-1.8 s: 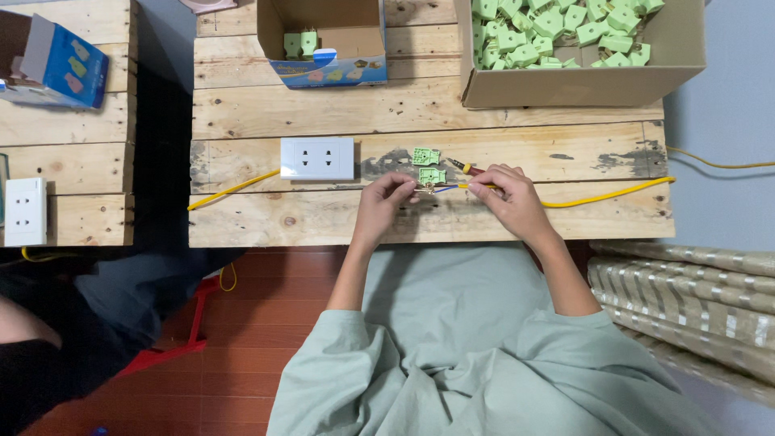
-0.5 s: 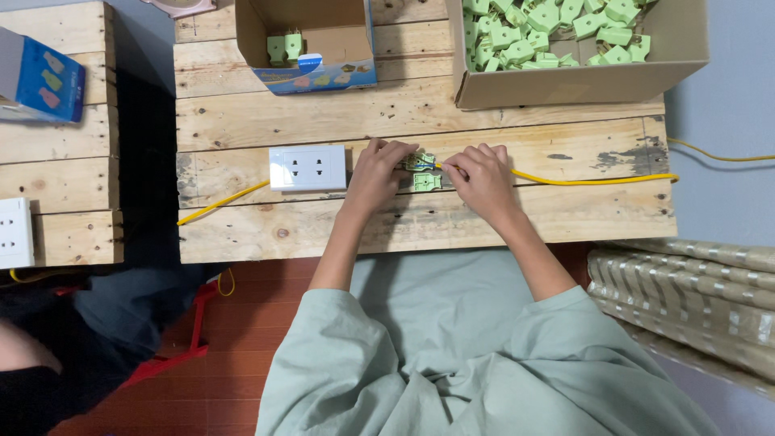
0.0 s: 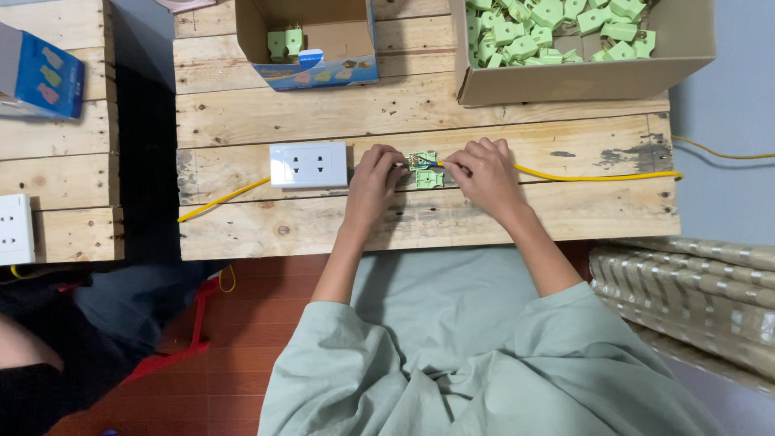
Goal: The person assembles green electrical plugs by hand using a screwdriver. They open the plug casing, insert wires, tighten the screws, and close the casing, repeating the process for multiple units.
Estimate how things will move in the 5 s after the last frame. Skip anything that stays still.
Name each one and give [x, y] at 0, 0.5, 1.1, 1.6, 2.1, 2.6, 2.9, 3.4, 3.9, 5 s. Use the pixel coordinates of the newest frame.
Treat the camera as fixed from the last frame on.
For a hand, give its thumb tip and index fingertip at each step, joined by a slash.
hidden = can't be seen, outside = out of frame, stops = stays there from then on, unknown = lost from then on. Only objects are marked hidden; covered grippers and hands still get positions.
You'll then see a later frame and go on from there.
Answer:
left hand: [405, 169]/[404, 160] [401, 167]/[405, 171] [397, 166]/[404, 171] [397, 172]/[404, 175] [398, 160]/[403, 160] [402, 160]/[401, 167] [397, 159]/[402, 167] [398, 160]/[400, 168] [398, 161]/[405, 162] [396, 172]/[405, 177]

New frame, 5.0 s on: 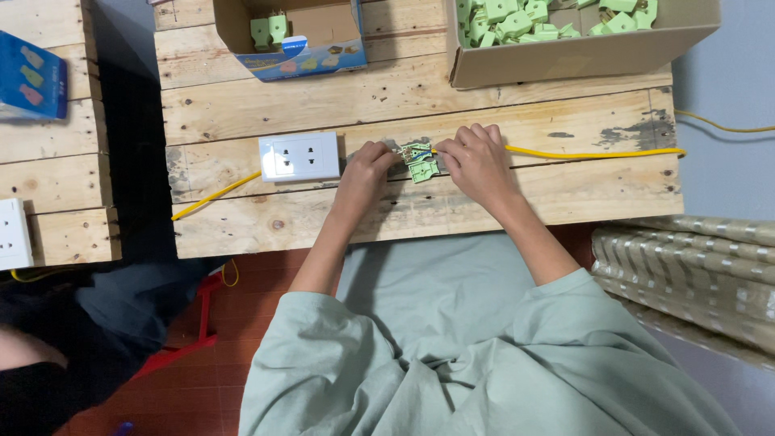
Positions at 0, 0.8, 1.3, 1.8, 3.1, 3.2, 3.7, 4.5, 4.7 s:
left hand: [388, 160]/[397, 164] [410, 159]/[415, 139] [409, 158]/[417, 153] [397, 163]/[401, 148] [391, 154]/[407, 146] [389, 152]/[408, 145] [403, 167]/[407, 164] [396, 160]/[408, 158] [402, 167]/[410, 161]

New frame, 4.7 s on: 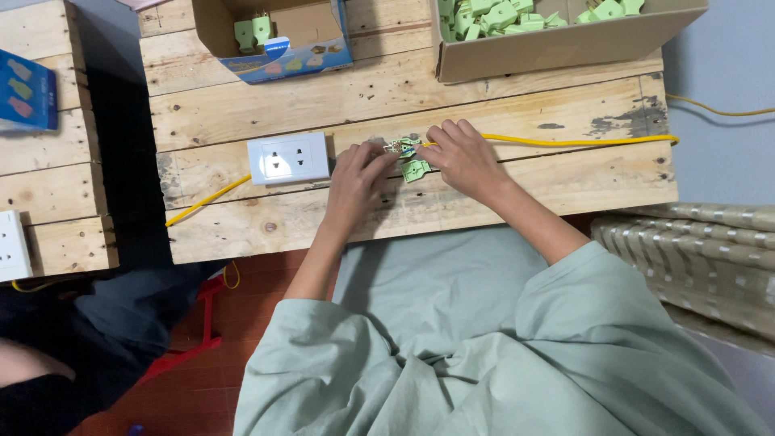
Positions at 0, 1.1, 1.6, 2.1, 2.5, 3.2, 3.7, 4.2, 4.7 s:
yellow electrical cable: [547, 143] [544, 144] [544, 144] [544, 146] [547, 147] [546, 146] [547, 146] [544, 144] [561, 156]
green plug base half: [408, 147] [404, 147] [408, 148] [410, 148] [413, 147] [414, 148] [404, 150] [402, 151] [446, 142]
green plug cover half: [415, 170] [400, 171] [407, 146] [410, 146] [413, 145] [414, 145] [404, 147] [400, 147] [441, 133]
left hand: [391, 164]/[399, 158] [397, 183]/[395, 162] [405, 156]/[402, 140] [408, 157]/[407, 147] [406, 155]/[404, 151] [406, 154]/[404, 155] [398, 153]/[409, 135] [402, 159]/[392, 145] [440, 158]/[422, 118]
right hand: [427, 146]/[420, 150] [426, 146]/[420, 150] [426, 147]/[431, 156] [430, 147]/[433, 153] [427, 148]/[431, 140] [423, 147]/[419, 145] [416, 149]/[417, 141] [415, 154]/[417, 140] [457, 153]/[456, 142]

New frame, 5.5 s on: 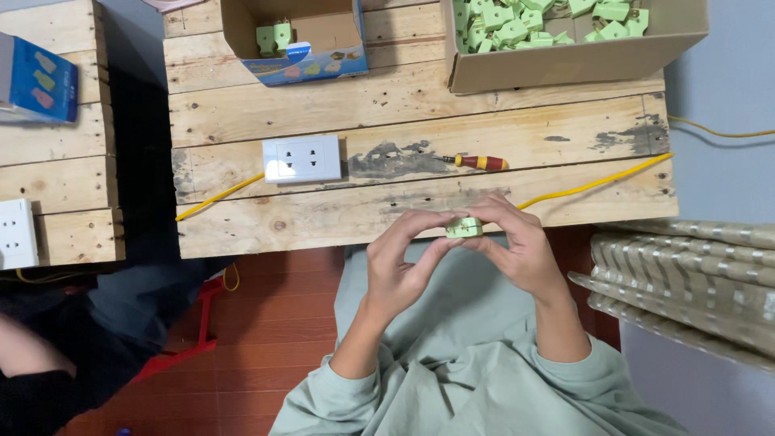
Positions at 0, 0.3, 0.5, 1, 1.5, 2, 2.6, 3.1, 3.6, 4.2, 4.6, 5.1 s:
yellow electrical cable: [575, 190] [577, 194] [575, 198] [567, 195] [561, 191] [550, 192] [545, 192] [546, 181] [551, 168] [562, 166] stops
green plug base half: [464, 231] [462, 249] [455, 258] [451, 259] [434, 248] [425, 240] [406, 222] [405, 206] [417, 165] [436, 162] stops
green plug cover half: [464, 224] [462, 242] [455, 251] [451, 256] [434, 246] [425, 238] [406, 221] [405, 205] [417, 163] [436, 161] stops
left hand: [459, 237]/[451, 216] [457, 251]/[462, 230] [461, 267]/[463, 244] [456, 272]/[458, 265] [438, 263]/[423, 227] [425, 253]/[410, 214] [398, 223]/[401, 214] [402, 210]/[398, 192] [416, 167]/[417, 152] [368, 103]/[369, 101] [372, 115]/[367, 113] [372, 111]/[369, 109]
right hand: [459, 241]/[460, 214] [460, 252]/[464, 236] [458, 260]/[460, 245] [459, 250]/[456, 250] [445, 244]/[437, 248] [434, 240]/[431, 242] [410, 229]/[409, 229] [418, 212]/[418, 190] [431, 173]/[427, 163] [447, 169]/[445, 164] stops

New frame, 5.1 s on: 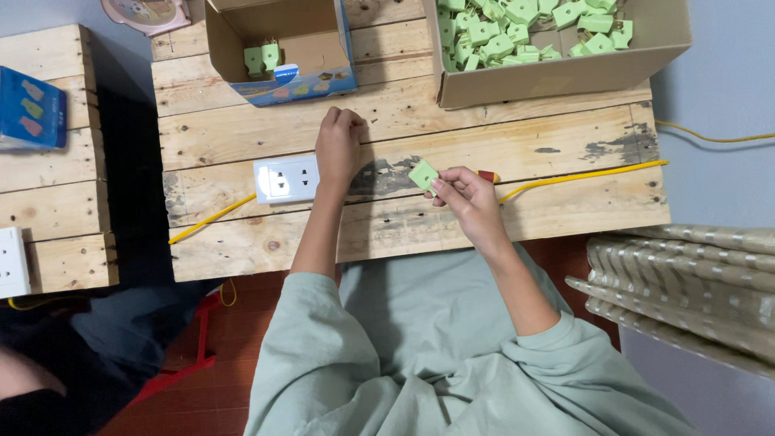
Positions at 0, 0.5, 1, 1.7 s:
left hand: [360, 128]/[357, 126] [416, 178]/[412, 177] [422, 183]/[422, 174] [420, 190]/[411, 160]

